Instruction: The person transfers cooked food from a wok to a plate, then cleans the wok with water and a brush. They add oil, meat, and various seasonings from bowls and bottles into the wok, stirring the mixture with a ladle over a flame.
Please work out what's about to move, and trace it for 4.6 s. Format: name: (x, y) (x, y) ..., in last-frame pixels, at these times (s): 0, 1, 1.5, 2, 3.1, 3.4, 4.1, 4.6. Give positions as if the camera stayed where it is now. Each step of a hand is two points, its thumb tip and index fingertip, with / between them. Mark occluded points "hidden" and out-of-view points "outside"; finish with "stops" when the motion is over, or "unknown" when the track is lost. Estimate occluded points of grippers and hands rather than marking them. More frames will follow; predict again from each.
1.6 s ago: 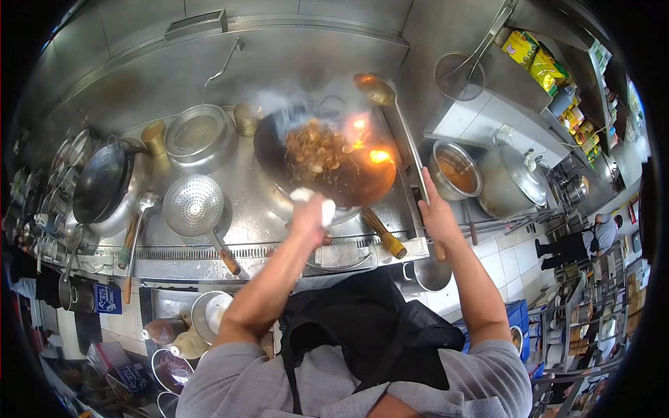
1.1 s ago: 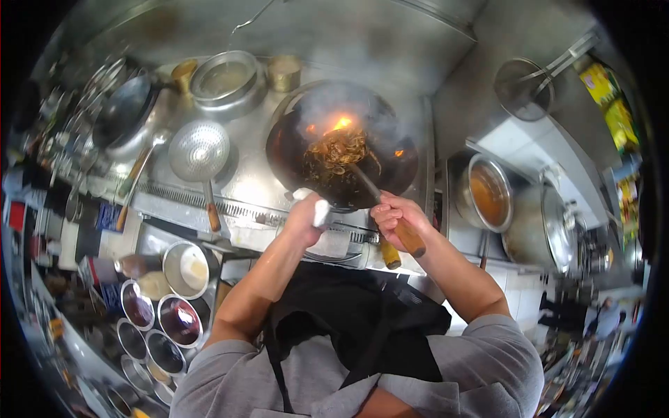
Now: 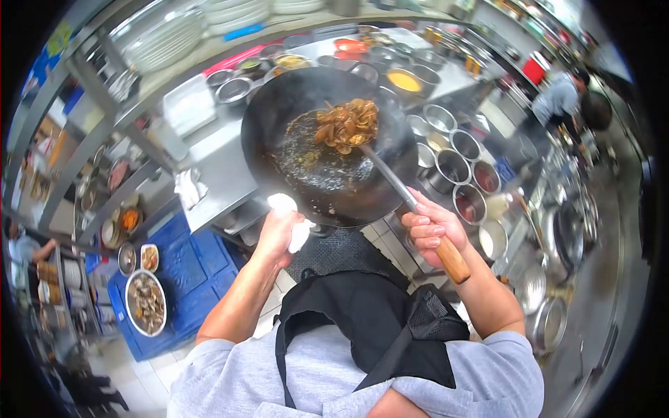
black wok: (329, 146) (209, 176) (219, 179) (212, 163) (206, 122) (210, 124) (276, 98) (497, 185)
steel ladle with wooden handle: (390, 178) (321, 130) (324, 127) (321, 112) (314, 92) (296, 99) (343, 130) (490, 259)
white cloth: (291, 217) (220, 234) (237, 232) (228, 217) (206, 169) (206, 176) (253, 148) (456, 190)
brown stir-fried food: (347, 124) (283, 113) (281, 121) (287, 123) stops
left hand: (300, 211)/(300, 207) (220, 222)/(218, 224) (235, 220)/(237, 223) (228, 206)/(225, 206) (212, 155)/(210, 155) (209, 161)/(207, 160) (258, 140)/(258, 144) (463, 191)/(460, 193)
right hand: (422, 201)/(407, 182) (342, 148)/(333, 135) (351, 150)/(339, 128) (357, 136)/(341, 113) (374, 79)/(346, 80) (354, 96)/(323, 91) (376, 180)/(374, 171) (444, 325)/(460, 313)

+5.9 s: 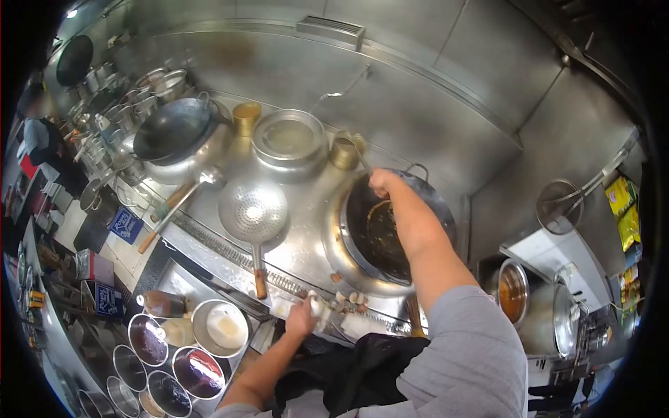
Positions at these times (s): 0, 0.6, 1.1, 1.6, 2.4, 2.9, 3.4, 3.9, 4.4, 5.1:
steel ladle with wooden handle: (364, 163) (298, 154) (392, 167) (467, 269) (378, 167) (309, 153) (451, 201) (477, 240) (435, 268) (367, 210)
perforated steel skimmer: (254, 211) (257, 214) (271, 205) (406, 205) (248, 207) (277, 240) (386, 182) (402, 185) (302, 219) (273, 228)
bamboo wok brush: (415, 317) (415, 317) (415, 317) (415, 317) (415, 317) (415, 317) (415, 317) (415, 317) (415, 317) (452, 302)
left hand: (318, 317)/(311, 295) (274, 286)/(260, 279) (283, 293)/(275, 284) (418, 260)/(414, 259) (271, 272)/(265, 263) (285, 321)/(278, 308) (394, 244)/(390, 238) (404, 271)/(397, 242) (310, 310)/(302, 290) (340, 170)/(339, 174)
right hand: (374, 176)/(371, 157) (295, 165)/(292, 166) (405, 175)/(402, 180) (481, 288)/(474, 277) (380, 217)/(388, 191) (313, 147)/(311, 150) (465, 213)/(457, 201) (464, 278)/(473, 253) (443, 302)/(438, 288) (454, 317)/(454, 307)

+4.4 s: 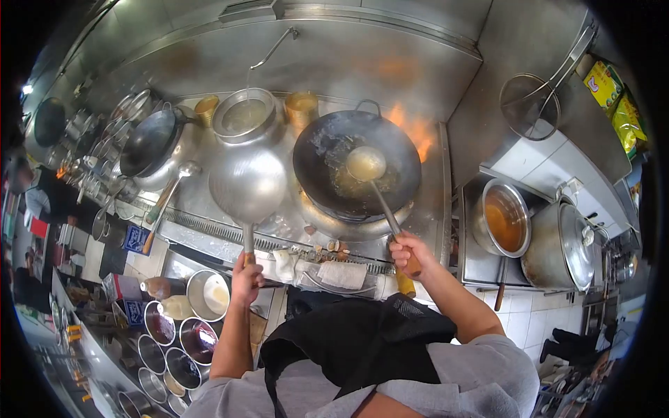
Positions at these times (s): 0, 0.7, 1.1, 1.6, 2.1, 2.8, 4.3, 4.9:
steel ladle with wooden handle: (383, 204) (298, 162) (332, 143) (322, 131) (322, 130) (341, 194) (436, 260) (426, 259)
perforated steel skimmer: (249, 185) (237, 201) stops
bamboo wok brush: (403, 280) (417, 239) (383, 165) (366, 141) (363, 167) (404, 114) (481, 287) (468, 237)
left hand: (259, 264)/(252, 247) (251, 132)/(255, 136) (328, 82)/(327, 97) (316, 68)/(317, 81) (321, 68)/(321, 81) (365, 239)/(349, 229) (447, 298)/(451, 302) (413, 337)/(436, 322)
right hand: (395, 239)/(396, 225) (418, 256)/(421, 245) (397, 171)/(394, 164) (385, 152)/(374, 144) (384, 180)/(377, 171) (421, 145)/(421, 115) (471, 316)/(489, 294) (467, 277)/(479, 250)

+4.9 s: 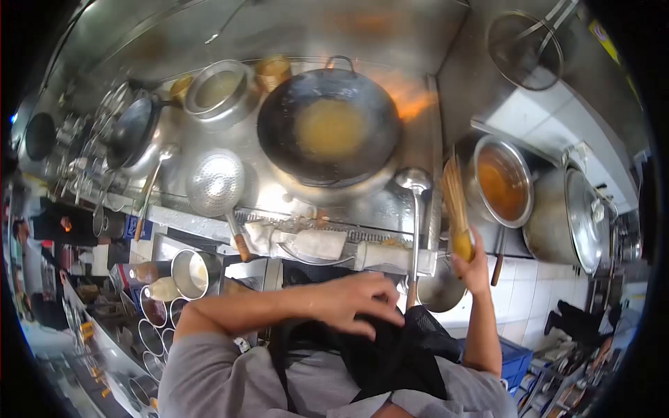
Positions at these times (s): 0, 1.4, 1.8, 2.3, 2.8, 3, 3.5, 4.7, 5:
black wok: (329, 125) (329, 125) (329, 125) (324, 126) (318, 123) (313, 122) (311, 119) (317, 120) (322, 118)
white cloth: (259, 236) (252, 230) (235, 228) (295, 181) (247, 142) (246, 140) (248, 138) (250, 141) (254, 139)
bamboo wok brush: (457, 209) (350, 165) (334, 169) (311, 158) (297, 138) (354, 146) (336, 148) (307, 145) (337, 93)
left hand: (371, 334)/(399, 320) (263, 237)/(240, 220) (240, 227)/(235, 215) (292, 170)/(290, 172) (255, 146)/(240, 137) (253, 145)/(240, 136) (255, 144)/(241, 138) (259, 147)/(242, 140) (262, 146)/(244, 139)
right hand: (454, 256)/(470, 225) (363, 161)/(357, 151) (349, 165)/(341, 156) (323, 159)/(320, 147) (303, 143)/(308, 133) (361, 148)/(361, 138) (355, 154)/(354, 143) (315, 151)/(319, 138) (346, 102)/(351, 95)

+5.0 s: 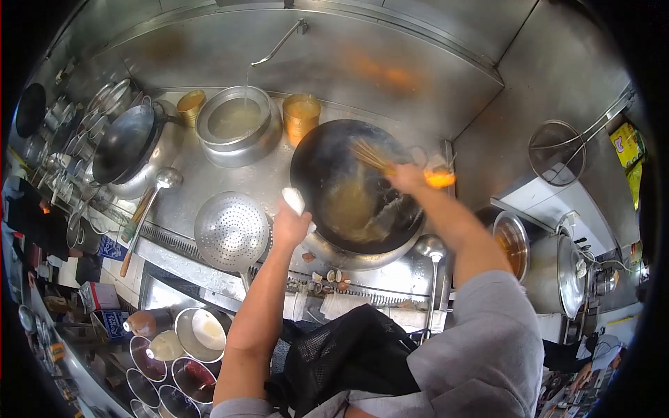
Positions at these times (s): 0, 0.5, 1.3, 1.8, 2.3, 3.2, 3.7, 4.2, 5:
bamboo wok brush: (377, 162) (370, 154) (352, 219) (333, 172) (399, 213) (346, 214) (342, 203) (335, 197) (412, 173)
left hand: (305, 213)/(282, 199) (300, 211)/(280, 199) (298, 214)/(277, 201) (304, 209)/(276, 198) (309, 214)/(284, 201) (302, 211)/(281, 199) (304, 216)/(284, 206) (305, 217)/(283, 203) (310, 208)/(299, 202)
right hand: (387, 174)/(390, 166) (383, 173)/(392, 172) (365, 230)/(366, 214) (345, 195)/(346, 174) (404, 217)/(400, 209) (360, 227)/(359, 212) (354, 218)/(357, 202) (344, 210)/(348, 197) (401, 183)/(405, 176)

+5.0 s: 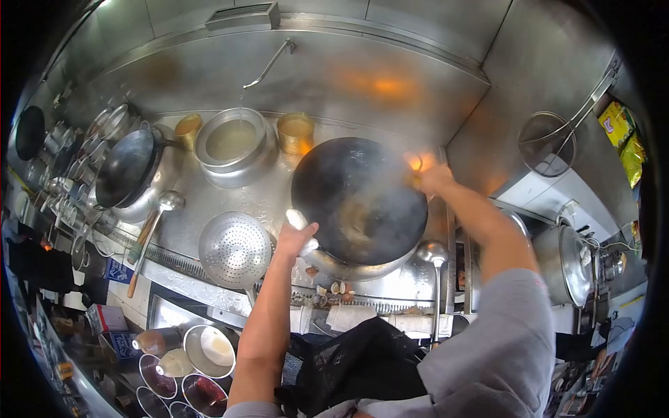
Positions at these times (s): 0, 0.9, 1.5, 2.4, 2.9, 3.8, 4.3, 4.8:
black wok: (360, 201) (368, 205) (411, 213) (362, 202) stops
white cloth: (300, 226) (301, 208) (329, 259) (346, 265) (302, 314) stops
bamboo wok brush: (412, 180) (464, 295) (434, 256) (331, 216) (378, 205) (429, 179) (370, 238) hidden
left hand: (313, 221)/(303, 216) (333, 226)/(316, 213) (380, 279)/(369, 236) (354, 264)/(345, 258) (306, 324)/(290, 302) (336, 314)/(337, 305) (368, 273)/(369, 268) (275, 397)/(275, 393)
right hand: (402, 190)/(406, 183) (466, 303)/(468, 296) (443, 247)/(431, 252) (339, 222)/(340, 207) (375, 207)/(379, 201) (419, 188)/(426, 184) (380, 234)/(376, 223) (433, 292)/(440, 281)

